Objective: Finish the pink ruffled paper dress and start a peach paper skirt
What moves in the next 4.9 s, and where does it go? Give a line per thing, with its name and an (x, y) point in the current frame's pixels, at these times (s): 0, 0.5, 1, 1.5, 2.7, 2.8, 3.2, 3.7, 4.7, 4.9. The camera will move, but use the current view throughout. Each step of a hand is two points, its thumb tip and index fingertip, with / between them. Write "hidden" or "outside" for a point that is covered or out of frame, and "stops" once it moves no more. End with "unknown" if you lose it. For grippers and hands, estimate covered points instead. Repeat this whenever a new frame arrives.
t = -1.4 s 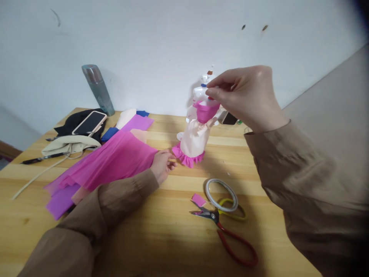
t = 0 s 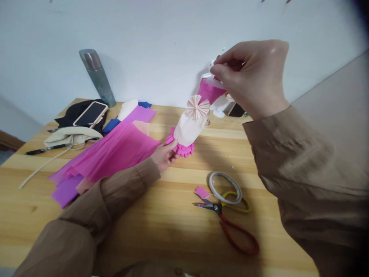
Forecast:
left hand: (178, 140)/(178, 144) (176, 141)/(180, 145) (175, 141)/(180, 146) (177, 142)/(182, 147) (183, 144)/(183, 149) (184, 144)/(182, 149) (183, 144)/(183, 150) (187, 148)/(184, 150) stops
right hand: (218, 69)/(210, 71) (216, 69)/(208, 76) (220, 76)/(213, 60) (199, 144)/(200, 143) (189, 151)/(188, 151) (188, 152)/(187, 152) (189, 152)/(188, 151) (189, 152)/(188, 154) (191, 151)/(191, 154) (186, 154)/(192, 155)

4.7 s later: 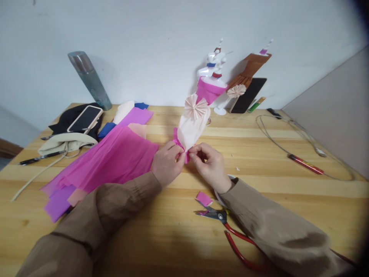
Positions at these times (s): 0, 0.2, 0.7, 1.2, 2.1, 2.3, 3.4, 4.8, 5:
left hand: (183, 153)/(183, 158) (183, 152)/(183, 157) (184, 152)/(184, 158) (181, 150)/(181, 158) (176, 147)/(174, 154) (175, 141)/(174, 152) (184, 143)/(181, 148) (181, 152)/(178, 132) (182, 147)/(176, 139)

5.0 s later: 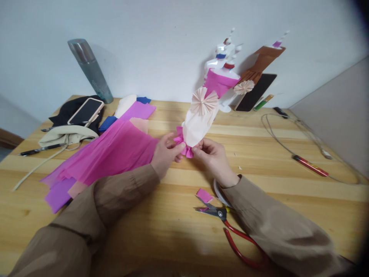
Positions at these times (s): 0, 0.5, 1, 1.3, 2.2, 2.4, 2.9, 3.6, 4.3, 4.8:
left hand: (185, 143)/(178, 135) (182, 139)/(184, 143) (181, 136)/(184, 142) (181, 139)/(186, 146) (179, 132)/(181, 141) (186, 137)/(183, 143) (186, 138)/(180, 141) (187, 141)/(186, 143) (188, 141)/(183, 144) (190, 144)/(186, 145)
right hand: (192, 149)/(195, 153) (194, 146)/(198, 154) (195, 144)/(199, 151) (198, 145)/(198, 149) (196, 144)/(198, 141) (197, 145)/(200, 140) (200, 145)/(204, 140) (184, 160)/(186, 153) (195, 147)/(197, 151) (196, 147)/(196, 152)

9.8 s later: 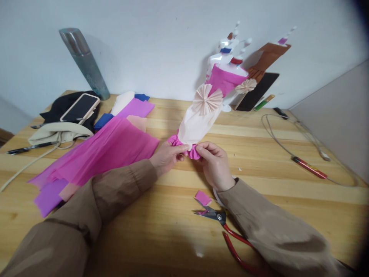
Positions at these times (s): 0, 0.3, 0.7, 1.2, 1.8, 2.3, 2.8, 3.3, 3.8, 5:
right hand: (195, 147)/(197, 151) (195, 147)/(197, 150) (196, 147)/(198, 151) (197, 147)/(199, 151) (198, 147)/(201, 151) (200, 146)/(203, 151) (201, 146)/(204, 151) (202, 146)/(205, 150) (204, 146)/(207, 150) (212, 144)/(213, 149)

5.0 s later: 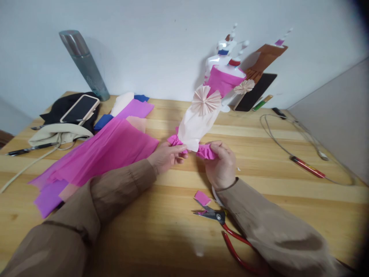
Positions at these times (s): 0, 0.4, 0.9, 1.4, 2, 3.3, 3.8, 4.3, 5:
left hand: (191, 146)/(185, 144) (181, 143)/(182, 147) (175, 143)/(176, 147) (182, 146)/(180, 147) (179, 151)/(177, 148) (183, 144)/(183, 147) (186, 142)/(186, 144) (183, 134)/(183, 140) (180, 136)/(181, 138)
right hand: (211, 145)/(212, 149) (209, 144)/(211, 149) (205, 146)/(205, 146) (204, 147)/(199, 144) (197, 154)/(184, 146) (194, 153)/(184, 136) (199, 148)/(195, 129) (199, 149)/(193, 134) (192, 154)/(186, 150)

